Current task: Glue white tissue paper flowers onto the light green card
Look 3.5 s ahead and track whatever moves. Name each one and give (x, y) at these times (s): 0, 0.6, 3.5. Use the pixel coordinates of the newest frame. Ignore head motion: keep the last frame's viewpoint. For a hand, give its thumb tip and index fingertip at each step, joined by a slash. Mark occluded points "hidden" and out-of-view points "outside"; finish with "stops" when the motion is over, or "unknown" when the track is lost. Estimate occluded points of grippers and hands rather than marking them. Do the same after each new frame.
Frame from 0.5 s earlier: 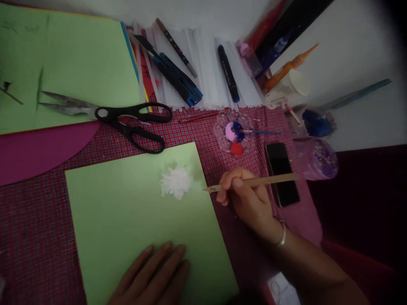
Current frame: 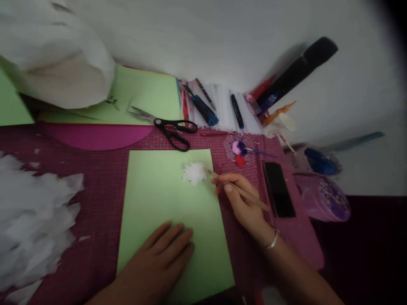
wooden stick: (238, 191) (207, 228) hidden
left hand: (185, 263)/(194, 248) (143, 300)/(163, 279) unknown
right hand: (225, 185)/(219, 181) (195, 231)/(188, 235) (175, 208)/(166, 200)

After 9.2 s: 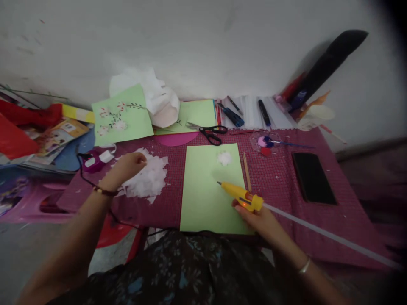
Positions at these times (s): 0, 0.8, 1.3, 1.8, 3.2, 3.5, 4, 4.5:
yellow hot glue gun: (242, 196) (221, 188) (205, 177) (211, 174) stops
left hand: (145, 162)/(143, 164) (205, 234)/(220, 215) (204, 222)/(215, 211) (196, 206)/(205, 201) stops
right hand: (234, 205)/(233, 202) (216, 196)/(219, 194) (202, 185)/(206, 183) (206, 180)/(212, 181) (207, 182)/(214, 183) (207, 182)/(215, 184) (206, 181)/(215, 183) (206, 180)/(213, 180)

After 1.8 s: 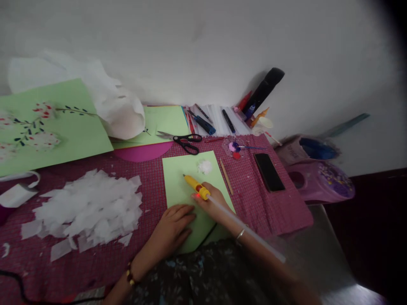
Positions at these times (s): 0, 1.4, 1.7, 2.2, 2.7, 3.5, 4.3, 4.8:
right hand: (194, 195)/(199, 195) (196, 197)/(202, 197) (196, 197)/(203, 197) (195, 197)/(204, 196) (195, 195)/(201, 193) (196, 195)/(205, 194) (196, 197)/(206, 198) (197, 198)/(207, 198)

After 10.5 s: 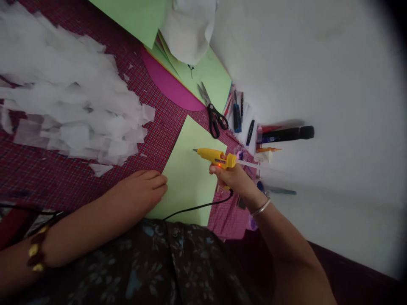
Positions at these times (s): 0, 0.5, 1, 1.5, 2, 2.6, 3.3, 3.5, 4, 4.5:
yellow hot glue gun: (216, 158) (220, 158) (220, 159) (219, 160) (227, 157) (223, 160) (219, 160) stops
left hand: (158, 193)/(162, 198) (164, 190)/(167, 192) (166, 188)/(169, 190) stops
right hand: (208, 167)/(213, 169) (210, 169)/(214, 170) (210, 170)/(215, 170) (209, 171)/(215, 173) (219, 168)/(218, 168) (211, 171)/(217, 170) stops

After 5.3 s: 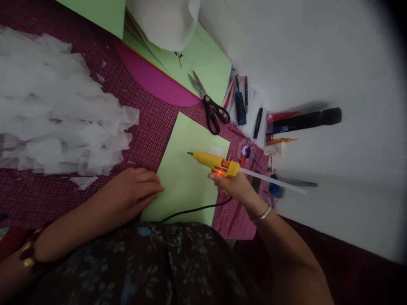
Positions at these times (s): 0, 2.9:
left hand: (160, 193)/(164, 196) (243, 198)/(238, 197)
right hand: (206, 175)/(212, 175) (225, 184)/(209, 181)

